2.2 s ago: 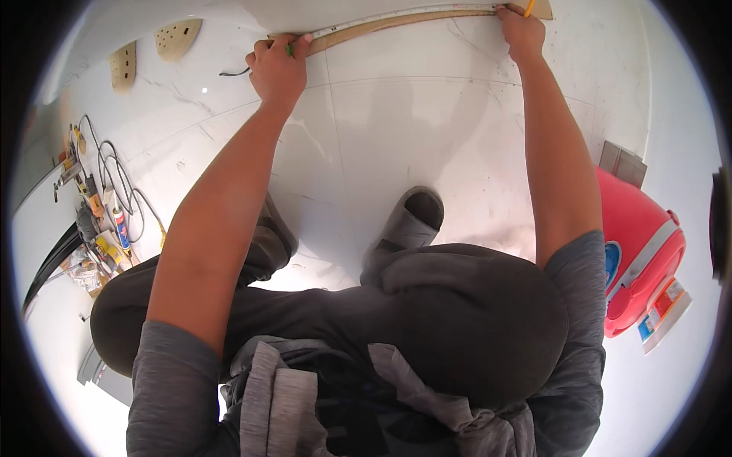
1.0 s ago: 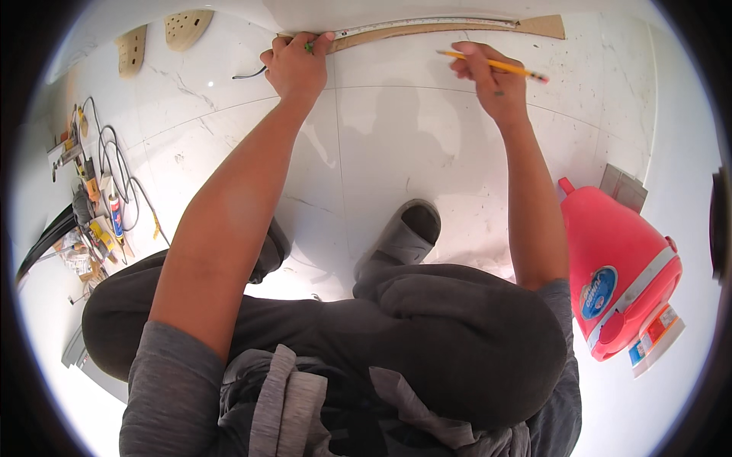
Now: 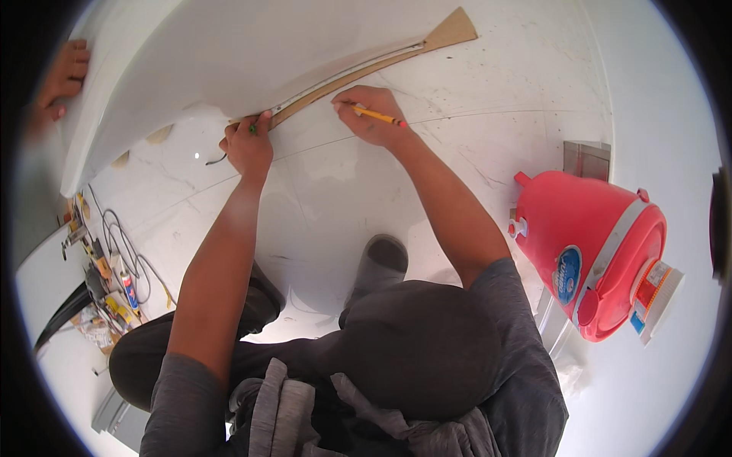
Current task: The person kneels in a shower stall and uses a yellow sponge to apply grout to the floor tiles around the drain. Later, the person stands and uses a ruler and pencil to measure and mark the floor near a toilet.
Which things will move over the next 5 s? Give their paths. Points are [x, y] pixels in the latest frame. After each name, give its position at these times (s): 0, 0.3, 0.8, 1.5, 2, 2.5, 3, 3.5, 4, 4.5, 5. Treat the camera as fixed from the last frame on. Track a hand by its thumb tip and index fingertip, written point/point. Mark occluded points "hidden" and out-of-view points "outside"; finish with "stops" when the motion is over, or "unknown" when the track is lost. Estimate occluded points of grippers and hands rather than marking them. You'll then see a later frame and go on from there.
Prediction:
yellow pencil: [373, 114] [371, 100] [451, 33] [435, 87] [365, 96] [364, 94] [364, 92] [364, 91] [366, 94] stops
right hand: [340, 107]/[339, 104] [342, 94]/[338, 89] [428, 48]/[427, 41] [403, 68]/[394, 83] [333, 91]/[327, 84] [331, 88]/[329, 84] [329, 89]/[332, 82] [329, 90]/[329, 82] [330, 92]/[329, 86] stops

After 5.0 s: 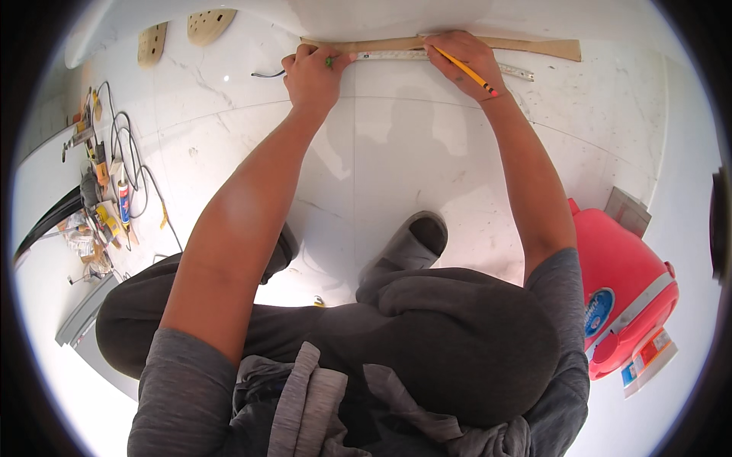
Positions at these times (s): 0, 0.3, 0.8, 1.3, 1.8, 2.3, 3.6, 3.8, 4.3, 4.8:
green tape measure: [329, 62] [330, 61] [330, 61] [328, 61] [262, 171] [193, 268] [393, 394] [487, 406] [195, 343] [249, 52]
yellow pencil: [464, 69] [464, 68] [461, 70] [514, 77] [540, 148] hidden hidden hidden hidden [253, 44]
white ceramic toilet: [383, 15] [383, 15] [383, 15] [383, 15] [383, 15] [383, 15] [482, 23] [512, 36] [431, 210] [431, 210]
left hand: [353, 58]/[333, 58] [354, 58]/[333, 58] [354, 58]/[334, 58] [349, 60]/[332, 61] [317, 142]/[304, 158] [203, 219]/[185, 185] [400, 331]/[390, 327] [485, 350]/[471, 346] [202, 310]/[220, 294] [255, 33]/[268, 47]
right hand: [431, 49]/[429, 42] [432, 48]/[429, 41] [431, 51]/[428, 43] [464, 54]/[461, 60] [529, 126]/[520, 134] unknown

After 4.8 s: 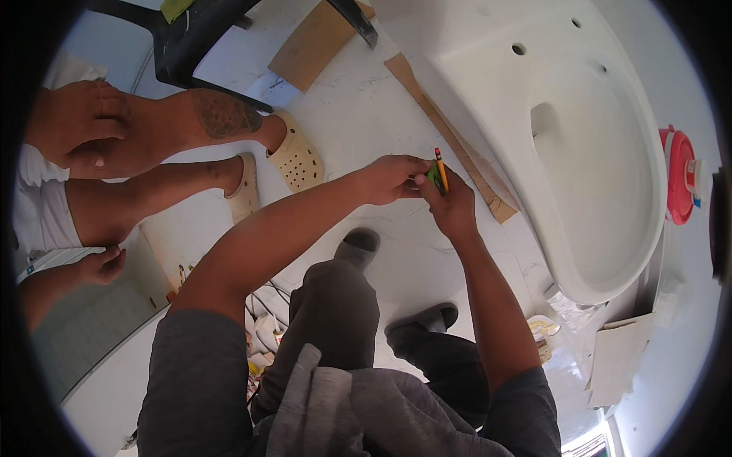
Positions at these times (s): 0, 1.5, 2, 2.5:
green tape measure: [433, 177] [503, 216] stops
yellow pencil: [441, 171] [503, 206] stops
left hand: [427, 165]/[432, 170] [420, 83]/[420, 76] stops
right hand: [418, 179]/[432, 166] [492, 214]/[513, 210] stops

